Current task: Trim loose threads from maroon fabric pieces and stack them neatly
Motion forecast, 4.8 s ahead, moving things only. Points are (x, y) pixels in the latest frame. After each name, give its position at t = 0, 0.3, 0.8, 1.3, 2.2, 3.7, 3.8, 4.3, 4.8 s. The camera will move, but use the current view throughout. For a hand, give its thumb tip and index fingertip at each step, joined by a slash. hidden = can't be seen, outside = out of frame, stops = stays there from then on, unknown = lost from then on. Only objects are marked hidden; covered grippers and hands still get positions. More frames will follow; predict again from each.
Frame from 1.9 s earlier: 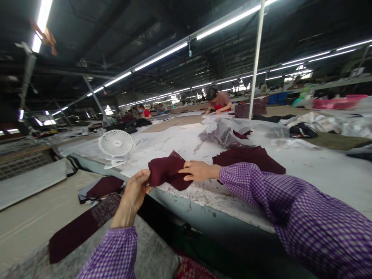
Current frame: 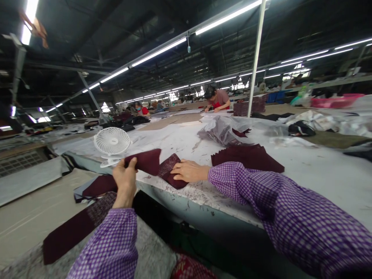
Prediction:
maroon fabric piece: (131, 156) (110, 149) (187, 179) (205, 202) (207, 204) (209, 203) (209, 203) (211, 199) (209, 199)
right hand: (173, 179)/(171, 175) (178, 177)/(177, 175) (185, 169)/(180, 166) (204, 193)/(188, 170) (208, 175)/(204, 178) (214, 179)/(199, 185) (216, 175)/(206, 180) (204, 180)/(195, 181) (207, 182)/(194, 184)

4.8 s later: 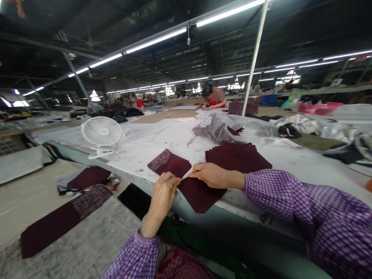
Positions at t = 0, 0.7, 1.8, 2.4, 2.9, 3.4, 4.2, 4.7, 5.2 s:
maroon fabric piece: (201, 192) (201, 193) (203, 189) (235, 153) stops
maroon fabric piece: (169, 164) (169, 164) (169, 164) (170, 160) (164, 162) (89, 168) (183, 172) (193, 194) (195, 192)
left hand: (179, 180)/(183, 183) (176, 181)/(179, 187) (180, 171)/(176, 167) (171, 165)/(174, 168) (157, 161)/(157, 163) (100, 159)/(110, 158) (171, 196)/(183, 186) (166, 160)/(174, 168) (188, 170)/(193, 169)
right hand: (200, 177)/(187, 178) (201, 177)/(183, 181) (197, 178)/(194, 176) (214, 144)/(208, 144) (173, 168)/(170, 167) (173, 168)/(169, 165) (181, 164)/(176, 169) (192, 186)/(182, 179) (202, 170)/(195, 167)

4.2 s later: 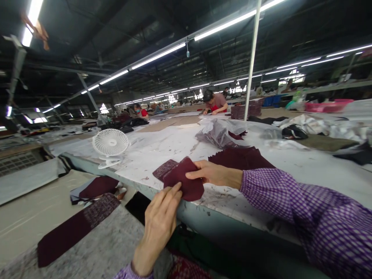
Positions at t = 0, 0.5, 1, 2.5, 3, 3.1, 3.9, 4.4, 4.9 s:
maroon fabric piece: (184, 180) (194, 201) (198, 199) stops
small thread trimming blade: hidden hidden (201, 173) hidden hidden hidden hidden hidden (195, 178)
left hand: (176, 203)/(186, 193) (170, 168)/(178, 175) (192, 177)/(197, 176) (180, 185)/(185, 187) (181, 185)/(185, 187) (181, 185)/(184, 188) (172, 189)/(175, 187) (177, 193)/(180, 186) (178, 189)/(180, 190)
right hand: (184, 171)/(179, 176) (195, 193)/(186, 187) (206, 177)/(199, 174) (204, 176)/(198, 180) (199, 180)/(187, 183) (198, 181)/(185, 183) (196, 180)/(180, 187) (201, 179)/(185, 182) (199, 179)/(197, 176)

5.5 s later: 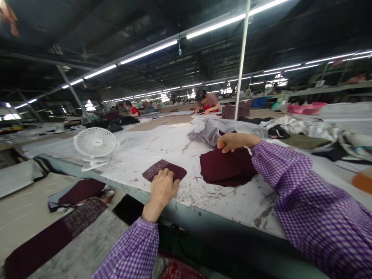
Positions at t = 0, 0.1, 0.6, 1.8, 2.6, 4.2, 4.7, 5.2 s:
maroon fabric piece: (226, 164) (225, 165) (227, 157) stops
maroon fabric piece: (164, 170) (164, 170) (165, 170) (136, 189) (185, 197) (187, 198) stops
small thread trimming blade: (196, 165) (197, 162) (204, 152) (180, 177) hidden hidden hidden hidden
left hand: (176, 179)/(174, 177) (173, 177)/(174, 178) (172, 177)/(175, 180) (119, 181)/(122, 183) (171, 174)/(170, 172) (171, 185)/(176, 186) (171, 187)/(174, 188) (164, 189)/(167, 189)
right hand: (224, 152)/(219, 150) (227, 151)/(223, 150) (208, 150)/(204, 154) (172, 175)/(173, 179) (189, 184)/(177, 167) (195, 176)/(188, 179) (192, 181)/(177, 184) (189, 180)/(172, 186)

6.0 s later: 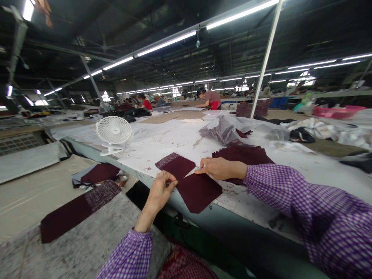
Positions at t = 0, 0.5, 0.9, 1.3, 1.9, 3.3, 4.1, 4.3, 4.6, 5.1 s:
maroon fabric piece: (199, 191) (201, 191) (202, 185) (216, 168) (242, 162) (247, 153) stops
maroon fabric piece: (175, 165) (175, 165) (175, 165) (175, 165) (175, 165) (161, 159) (174, 168) (199, 188) (198, 189) (201, 191)
small thread trimming blade: hidden hidden hidden hidden hidden hidden (193, 173) (197, 162) (199, 163) hidden
left hand: (176, 180)/(176, 182) (172, 176)/(173, 174) (177, 183)/(177, 180) (179, 173)/(179, 171) (184, 171)/(182, 171) (149, 159)/(149, 161) (167, 171)/(167, 173) (190, 184)/(192, 187) (186, 168)/(186, 166) (193, 171)/(198, 170)
right hand: (208, 171)/(196, 174) (199, 175)/(197, 174) (199, 167)/(195, 163) (215, 154)/(208, 149) (237, 145)/(228, 142) unknown

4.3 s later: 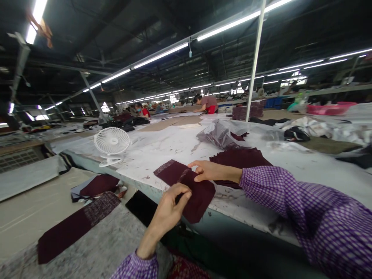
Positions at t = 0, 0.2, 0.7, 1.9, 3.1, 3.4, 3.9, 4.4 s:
left hand: (188, 191)/(191, 194) (184, 174)/(185, 172) (192, 177)/(197, 176) (183, 183)/(188, 184) (176, 188)/(178, 191) (173, 189)/(175, 190) (169, 193)/(175, 190) (173, 200)/(176, 189)
right hand: (195, 181)/(187, 168) (201, 183)/(191, 169) (206, 174)/(203, 177) (207, 178)/(198, 180) (201, 179)/(182, 186) (200, 179)/(182, 186) (196, 180)/(179, 187) (193, 188)/(189, 179)

